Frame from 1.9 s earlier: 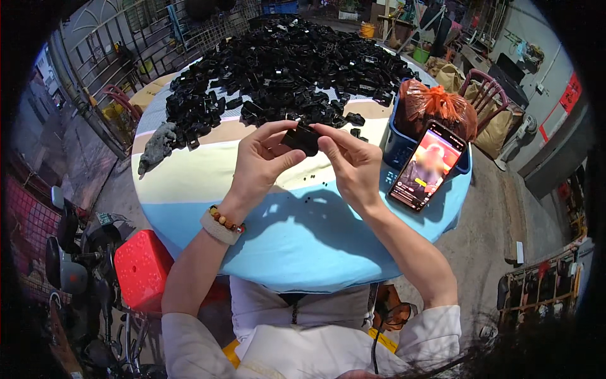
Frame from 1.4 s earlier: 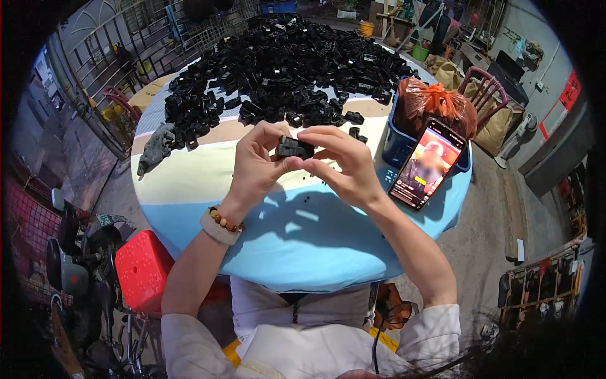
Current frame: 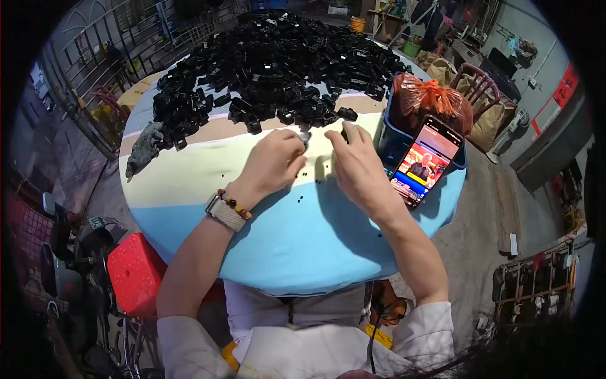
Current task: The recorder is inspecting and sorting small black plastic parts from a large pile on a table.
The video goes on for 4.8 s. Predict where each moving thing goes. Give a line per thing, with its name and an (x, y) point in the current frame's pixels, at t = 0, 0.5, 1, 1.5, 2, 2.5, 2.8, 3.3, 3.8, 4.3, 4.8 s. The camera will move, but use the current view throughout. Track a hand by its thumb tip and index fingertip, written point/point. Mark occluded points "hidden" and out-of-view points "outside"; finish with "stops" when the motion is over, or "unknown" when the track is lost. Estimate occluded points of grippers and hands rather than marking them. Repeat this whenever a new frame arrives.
black plastic shell: (303, 138) (271, 129) (280, 139) (291, 147) (286, 155) (323, 254) hidden hidden hidden hidden hidden
black plastic insert: (345, 135) (334, 148) (299, 153) (301, 152) (293, 154) hidden hidden hidden hidden hidden hidden
black plastic insert: hidden hidden hidden hidden hidden hidden hidden (333, 150) (314, 143) (293, 156) (289, 152)
black plastic shell: hidden hidden hidden hidden hidden hidden hidden hidden (247, 122) (273, 147) (281, 146)
left hand: (300, 157)/(299, 148) (270, 137)/(275, 124) (274, 139)/(284, 130) (297, 160)/(300, 154) (295, 169)/(293, 163) (309, 271)/(336, 254) (308, 317)/(330, 305) (305, 327)/(310, 316) (248, 127)/(245, 113) (263, 141)/(278, 135) (271, 144)/(283, 134)
right hand: (339, 156)/(328, 140) (337, 154)/(335, 148) (313, 158)/(299, 137) (310, 158)/(305, 134) (307, 163)/(301, 147) (306, 142)/(309, 128) (312, 142)/(318, 131) (329, 156)/(333, 142) (317, 143)/(303, 140) (297, 167)/(288, 145) (296, 162)/(296, 144)

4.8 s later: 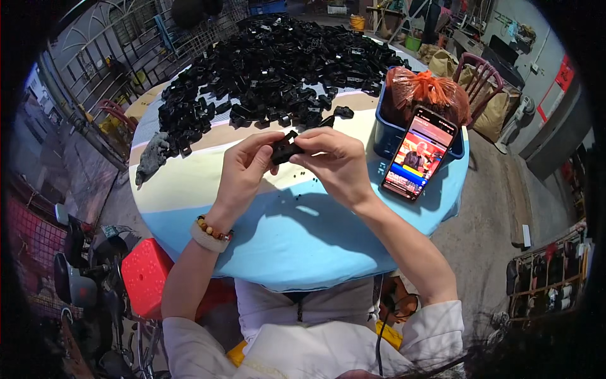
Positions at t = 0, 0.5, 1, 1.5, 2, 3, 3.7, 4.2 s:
black plastic shell: hidden hidden hidden hidden hidden (253, 155) (247, 147) (223, 156)
black plastic shell: hidden hidden hidden hidden hidden (274, 164) (274, 164) (265, 153)
black plastic insert: hidden hidden hidden hidden hidden (300, 152) (296, 144) (304, 166)
left hand: (272, 145)/(283, 135) (285, 162)/(286, 138) (275, 168)/(279, 150) (259, 141)/(260, 130) (279, 131)/(277, 112) (259, 157)/(265, 141) (250, 149)/(254, 131) (280, 175)/(270, 167)
right hand: (296, 161)/(295, 144) (297, 158)/(298, 141) (294, 165)/(293, 152) (298, 263)/(280, 249) (320, 142)/(316, 122) (296, 159)/(297, 144) (304, 146)/(297, 135) (308, 159)/(312, 156)

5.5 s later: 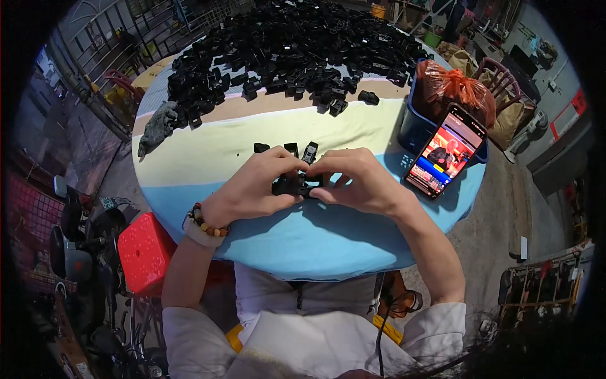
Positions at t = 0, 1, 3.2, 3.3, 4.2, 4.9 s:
black plastic shell: (291, 150) (291, 150) (297, 153) (298, 153) (294, 152) (315, 298)
black plastic insert: (305, 186) (308, 168) (310, 150) (311, 149) hidden hidden
black plastic shell: (283, 187) (273, 179) stops
left hand: (294, 200)/(306, 173) (302, 177)/(300, 162) (299, 161)/(297, 134) (298, 161)/(297, 135) (294, 168)/(308, 136) (257, 149)/(272, 119)
right hand: (317, 193)/(306, 175) (315, 184)/(304, 161) (312, 161)/(311, 132) (313, 162)/(310, 133) (305, 156)/(310, 141) (314, 283)/(298, 267)

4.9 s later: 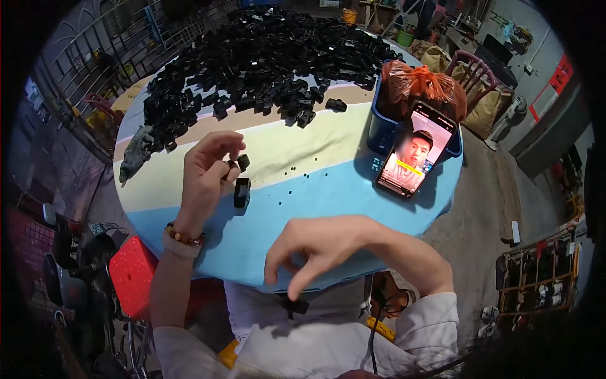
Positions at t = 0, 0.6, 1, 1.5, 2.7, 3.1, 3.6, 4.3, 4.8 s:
black plastic shell: (241, 163) (235, 161) (239, 163) (250, 149) (252, 161) (261, 185) hidden hidden hidden
black plastic shell: (242, 192) (242, 192) (242, 192) (242, 192) (242, 192) (242, 192) (245, 174) (227, 157) (239, 171)
black plastic insert: hidden (295, 122) (285, 130) (260, 147) (260, 157) hidden hidden hidden hidden
black plastic insert: hidden hidden hidden hidden hidden hidden hidden (273, 134) (250, 171)
left hand: (229, 167)/(240, 137) (224, 151)/(231, 138) (232, 163)/(234, 149) (245, 157)/(246, 139) (253, 171)/(256, 147) (228, 158)/(238, 133) (257, 186)/(257, 168) (240, 164)/(240, 123) (228, 163)/(242, 126)
right hand: (293, 292)/(277, 278) (305, 125)/(306, 119) (288, 136)/(284, 120) (269, 156)/(268, 138) (267, 165)/(258, 145) (279, 186)/(267, 173) (290, 158)/(282, 143) (278, 145)/(269, 128) (265, 170)/(243, 159)

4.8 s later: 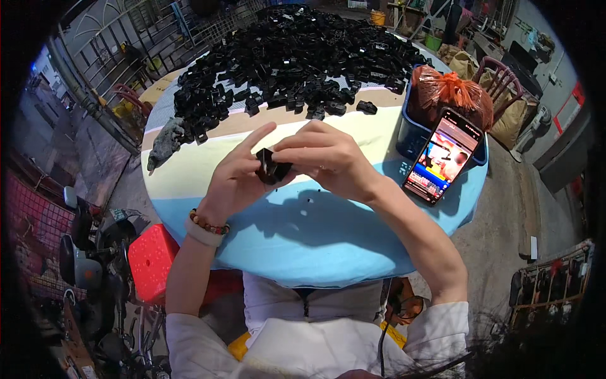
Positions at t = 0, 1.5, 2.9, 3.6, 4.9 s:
black plastic housing: hidden (316, 109) (299, 118) (298, 120) (315, 307)
left hand: (259, 158)/(274, 123) (337, 318)/(347, 309) (305, 142)/(291, 99) (301, 141)/(292, 102) (273, 129)/(277, 123)
right hand: (296, 168)/(275, 155) (320, 129)/(315, 117) (314, 122)/(308, 106) (308, 130)/(304, 114) (322, 300)/(303, 284)

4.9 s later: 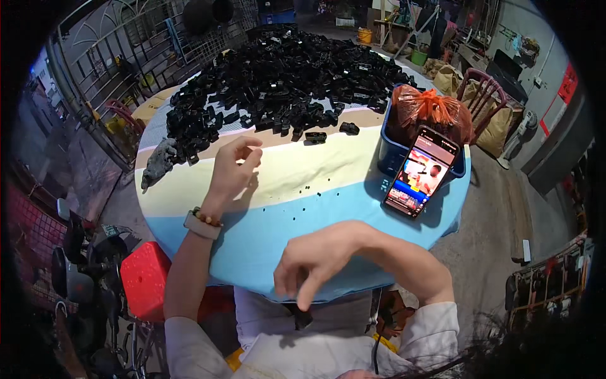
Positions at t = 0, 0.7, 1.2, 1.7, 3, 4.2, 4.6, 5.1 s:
black plastic shell: hidden (282, 149) (286, 206) stops
black plastic shell: hidden (271, 148) (265, 180) stops
black plastic insert: (315, 137) (312, 147) (317, 147) (312, 149) (290, 144) hidden hidden hidden
left hand: (259, 152)/(262, 146) (273, 152)/(283, 138) (242, 129)/(241, 109) (223, 120)/(225, 104) (275, 146)/(279, 134) (271, 202)/(275, 191) (322, 328)/(328, 314) (254, 174)/(259, 165)
right hand: (308, 310)/(290, 296) (318, 154)/(311, 142) (322, 153)/(320, 140) (315, 156)/(312, 141) (297, 155)/(294, 137) (297, 153)/(303, 137) (302, 158)/(299, 141) (305, 168)/(306, 158)

